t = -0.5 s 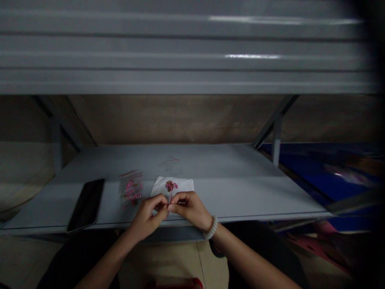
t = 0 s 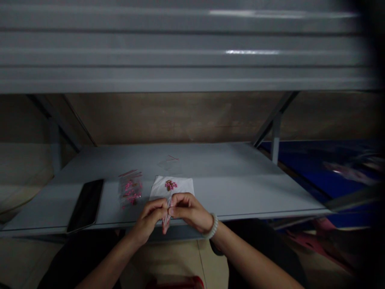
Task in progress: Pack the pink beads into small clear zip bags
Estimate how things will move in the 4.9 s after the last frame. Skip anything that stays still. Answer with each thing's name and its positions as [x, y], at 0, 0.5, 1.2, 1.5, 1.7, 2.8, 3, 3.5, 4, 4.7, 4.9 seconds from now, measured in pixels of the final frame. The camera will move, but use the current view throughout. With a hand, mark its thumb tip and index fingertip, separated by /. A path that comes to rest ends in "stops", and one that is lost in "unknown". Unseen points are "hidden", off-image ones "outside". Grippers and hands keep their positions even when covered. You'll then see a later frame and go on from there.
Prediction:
small clear zip bag: [168, 209] [166, 206] [168, 207] [168, 208] [167, 206] [165, 200] stops
left hand: [168, 209]/[166, 220] [164, 204]/[160, 215] [174, 218]/[175, 192] [173, 217]/[174, 193] [172, 213]/[173, 194] [170, 207]/[168, 189] stops
right hand: [169, 212]/[172, 212] [172, 210]/[177, 210] [173, 206]/[179, 207] [174, 205]/[178, 206] [174, 203]/[178, 205] [178, 186]/[177, 187] [173, 190]/[172, 189] [179, 183]/[178, 183] [174, 185]/[173, 186] stops

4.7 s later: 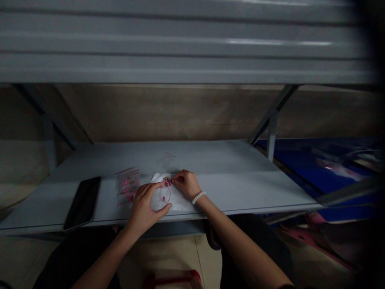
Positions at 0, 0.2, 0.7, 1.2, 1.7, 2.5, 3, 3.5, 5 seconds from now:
left hand: [166, 202]/[165, 184] [166, 202]/[165, 184] [166, 201]/[164, 184] [165, 201]/[163, 184] [165, 201]/[163, 183] [165, 200]/[163, 183] [165, 200]/[163, 182] [165, 198]/[161, 182] [161, 195]/[158, 181]
right hand: [173, 181]/[172, 180] [173, 183]/[171, 183] [165, 190]/[164, 188] [174, 180]/[170, 180] [163, 190]/[161, 187] [169, 178]/[169, 179] [171, 177]/[169, 178] [169, 176]/[164, 175] [160, 188]/[160, 187]

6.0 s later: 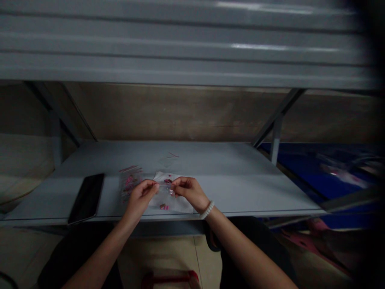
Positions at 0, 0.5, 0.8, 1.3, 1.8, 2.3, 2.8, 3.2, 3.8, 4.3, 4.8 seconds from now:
small clear zip bag: [164, 197] [162, 197] [165, 200] [164, 202] [142, 183] [131, 184] stops
small clear zip bag: hidden hidden hidden hidden hidden [168, 163] [170, 164] [159, 181] [163, 193] [166, 197] [169, 200]
left hand: [158, 185]/[158, 187] [153, 187]/[153, 191] [162, 192]/[161, 196] [158, 192]/[155, 197] [132, 171]/[132, 175] [128, 170]/[127, 171] [136, 173]/[135, 167] [162, 185]/[161, 176] [165, 192]/[166, 189] [156, 188]/[154, 178] [171, 210]/[168, 212]
right hand: [171, 188]/[172, 188] [172, 190]/[170, 190] [167, 195]/[165, 196] [166, 194]/[169, 198] [152, 199]/[151, 179] [169, 178]/[164, 170] [186, 177]/[175, 172] [175, 199]/[160, 187] [174, 190]/[172, 187] [172, 197]/[174, 199] [169, 206]/[172, 206]

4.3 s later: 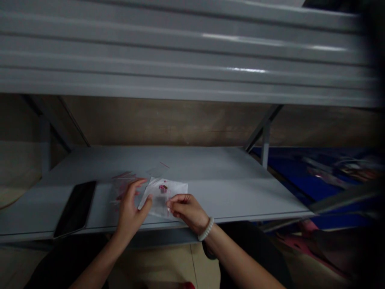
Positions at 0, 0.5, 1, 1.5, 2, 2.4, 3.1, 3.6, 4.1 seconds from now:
small clear zip bag: [160, 204] [163, 208] [162, 215] [162, 215] [162, 214] [153, 201] stops
left hand: [150, 195]/[148, 185] [166, 218]/[162, 220] [161, 219]/[156, 231] [157, 215]/[152, 227] [170, 225]/[170, 201] [163, 205]/[157, 188] [163, 205]/[157, 189] [161, 204]/[155, 189] [161, 203]/[155, 189]
right hand: [166, 204]/[168, 206] [163, 214]/[166, 214] [160, 223]/[164, 220] [166, 215]/[169, 214] [168, 215]/[172, 215] [175, 193]/[173, 193] [164, 190]/[164, 190] stops

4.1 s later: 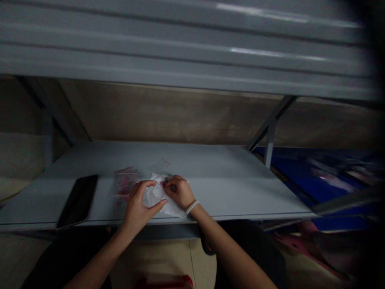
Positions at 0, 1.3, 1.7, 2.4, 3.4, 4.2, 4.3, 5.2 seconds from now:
left hand: [162, 199]/[156, 185] [163, 198]/[157, 185] [162, 197]/[156, 184] [162, 197]/[156, 184] [161, 197]/[156, 185] [161, 197]/[156, 184] [161, 197]/[155, 184] [155, 196]/[151, 181]
right hand: [167, 188]/[166, 187] [169, 176]/[166, 178] [159, 186]/[157, 185] [168, 182]/[165, 184] [168, 183]/[164, 185] [171, 179]/[171, 180] [169, 181]/[170, 181] [157, 196]/[156, 195]

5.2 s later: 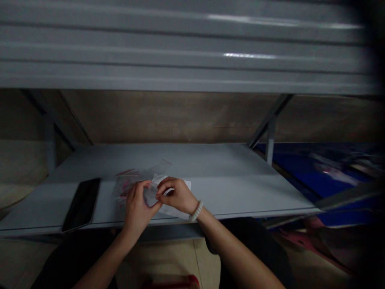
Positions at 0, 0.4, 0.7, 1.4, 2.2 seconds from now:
small clear zip bag: [152, 195] [160, 196] [157, 197] [155, 203] [155, 195]
left hand: [157, 197]/[152, 183] [152, 188]/[153, 189] [147, 187]/[148, 190] [154, 196]/[154, 203] [147, 191]/[148, 192]
right hand: [159, 197]/[158, 196] [168, 188]/[166, 181] [165, 186]/[168, 181] [160, 197]/[163, 195] [161, 189]/[170, 188]

